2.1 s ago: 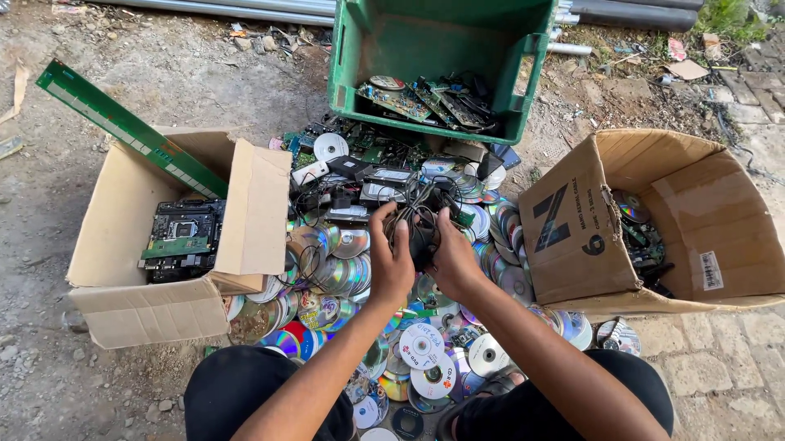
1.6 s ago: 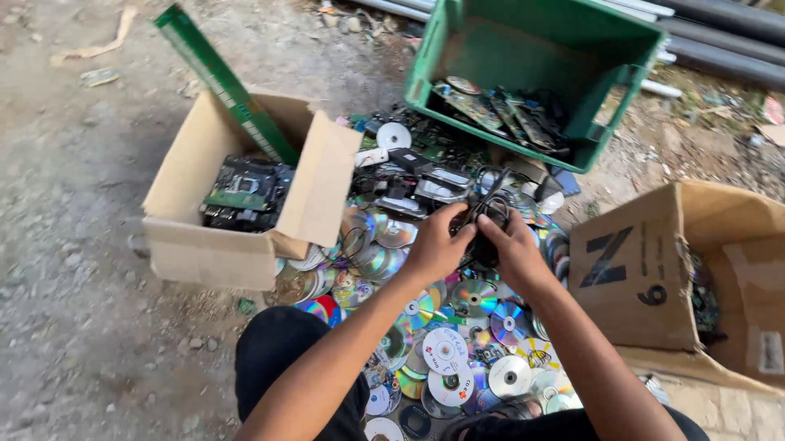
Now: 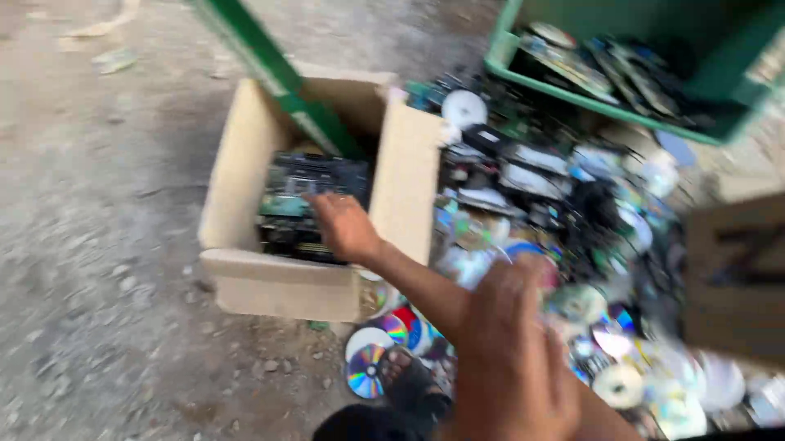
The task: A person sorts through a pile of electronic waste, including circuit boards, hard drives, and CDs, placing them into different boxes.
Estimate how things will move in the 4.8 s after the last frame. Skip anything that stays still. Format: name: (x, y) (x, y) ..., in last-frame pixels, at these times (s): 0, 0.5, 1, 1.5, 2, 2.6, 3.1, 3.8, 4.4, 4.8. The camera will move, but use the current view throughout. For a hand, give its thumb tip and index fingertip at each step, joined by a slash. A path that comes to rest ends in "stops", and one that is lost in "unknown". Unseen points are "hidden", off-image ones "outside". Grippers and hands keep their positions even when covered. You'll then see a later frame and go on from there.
small black charger with cord: hidden (555, 222) (555, 222) (536, 209) (625, 224) outside hidden outside outside outside
left hand: (550, 324)/(540, 260) (544, 245)/(539, 206) (583, 242)/(563, 206) (599, 254)/(574, 219) (594, 246)/(578, 211) (651, 253)/(626, 193) (763, 250)/outside outside/(728, 162) (614, 141)/(627, 150) (686, 278)/(678, 241)
right hand: (324, 218)/(309, 199) (542, 326)/(536, 319) (518, 246)/(525, 229) (503, 213)/(525, 211) (574, 213)/(581, 206) outside unknown

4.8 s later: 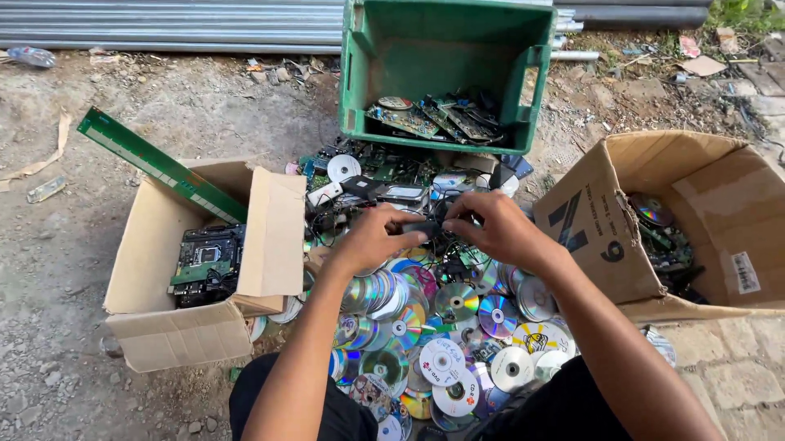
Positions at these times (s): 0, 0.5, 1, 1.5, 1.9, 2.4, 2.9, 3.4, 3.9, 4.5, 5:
small black charger with cord: (421, 229) (420, 207) (430, 227) (415, 198) (431, 227) (422, 207) (437, 214) (426, 245) (426, 227) (416, 202) (377, 143)
left hand: (426, 241)/(425, 219) (407, 207)/(410, 201) (423, 243)/(417, 223) (406, 217)/(396, 198) (427, 246)/(429, 225) (414, 226)/(397, 215) (429, 238)/(434, 222) (436, 262)/(429, 236) (435, 239)/(426, 227) (400, 243)/(374, 225) (343, 278)/(343, 265)
right hand: (449, 224)/(446, 215) (441, 213)/(437, 221) (449, 216)/(447, 210) (443, 211)/(437, 225) (454, 223)/(451, 229) (447, 209)/(433, 218) (451, 225)/(460, 220) (436, 243)/(441, 222) (432, 231)/(423, 208) (415, 200)/(415, 202) (384, 138)/(387, 145)

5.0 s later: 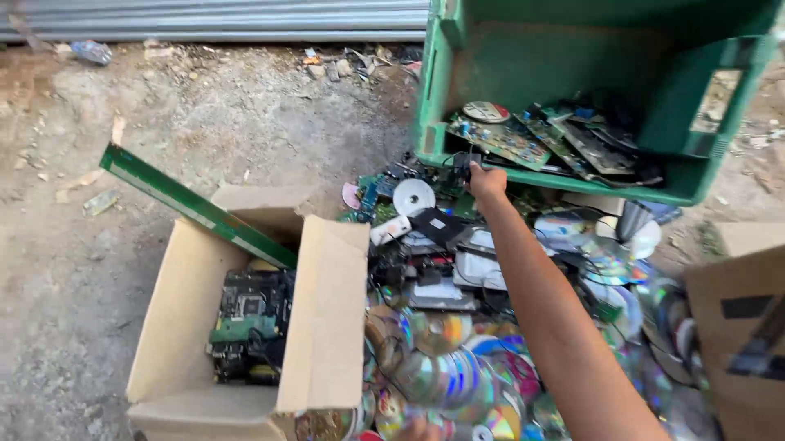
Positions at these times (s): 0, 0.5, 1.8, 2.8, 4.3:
black wired computer mouse: hidden (556, 279) (607, 266) (565, 391) (615, 414)
left hand: (424, 431)/(422, 398) outside outside/(517, 430) (516, 346)/(576, 388) (593, 430)/(575, 378)
right hand: (474, 163)/(475, 169) (467, 259)/(462, 259) (605, 259)/(606, 253) outside/(683, 362) (666, 384)/(620, 346)

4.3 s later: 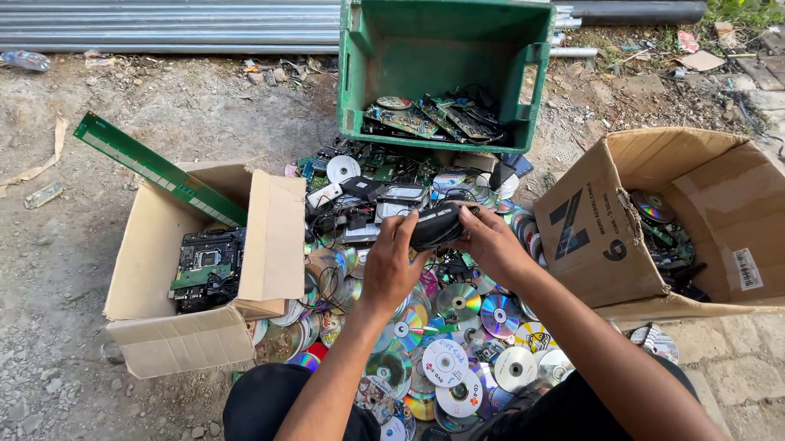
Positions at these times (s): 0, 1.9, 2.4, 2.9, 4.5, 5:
black wired computer mouse: (438, 225) (687, 281) hidden hidden hidden hidden
large black power adapter with cord: hidden hidden hidden (462, 275) (580, 1) (521, 75)
right hand: (463, 209)/(448, 202) (671, 277)/(682, 284) (562, 193)/(563, 183) (473, 283)/(484, 286) unknown

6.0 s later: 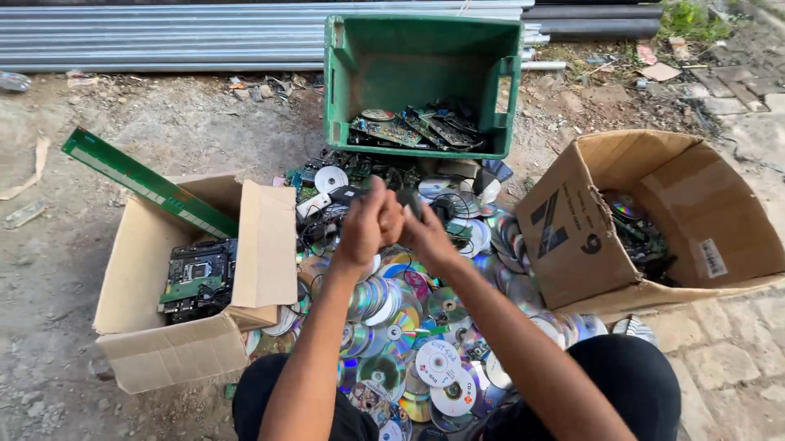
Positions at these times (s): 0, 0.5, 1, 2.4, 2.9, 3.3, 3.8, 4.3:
large black power adapter with cord: (408, 206) (423, 170) (391, 145) (395, 188) (435, 242) (412, 230) (408, 214) (414, 199)
left hand: (369, 175)/(383, 223) (394, 198)/(387, 191) (435, 216)/(434, 221) (389, 194)/(383, 189) (421, 244)/(428, 223) (408, 245)/(408, 223) (404, 232)/(400, 211) (408, 216)/(404, 206)
right hand: (403, 203)/(400, 198) (421, 170)/(425, 169) (386, 148)/(395, 136) (415, 233)/(413, 242) (429, 226)/(432, 232) (428, 232)/(432, 232) (423, 230)/(426, 239) (419, 225)/(419, 243)

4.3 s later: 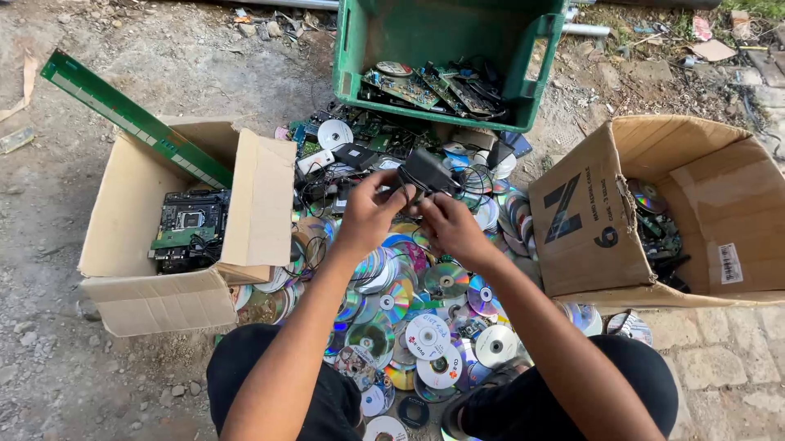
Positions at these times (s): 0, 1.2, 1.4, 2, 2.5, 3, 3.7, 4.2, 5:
large black power adapter with cord: (424, 174) (435, 221) (469, 247) (447, 223) (415, 180) (427, 178) (433, 181) (462, 248) (426, 186)
left hand: (415, 193)/(412, 180) (432, 229)/(431, 209) (446, 243)/(451, 220) (429, 228)/(432, 205) (409, 197)/(400, 176) (414, 197)/(401, 182) (407, 196)/(398, 181) (437, 245)/(446, 221) (419, 217)/(412, 201)
right hand: (426, 202)/(424, 222) (453, 209)/(458, 206) (456, 188)/(459, 198) (454, 177)/(455, 179) (432, 215)/(435, 220) (442, 210)/(436, 219) (449, 201)/(447, 220) (462, 195)/(467, 200) (435, 183)/(440, 181)

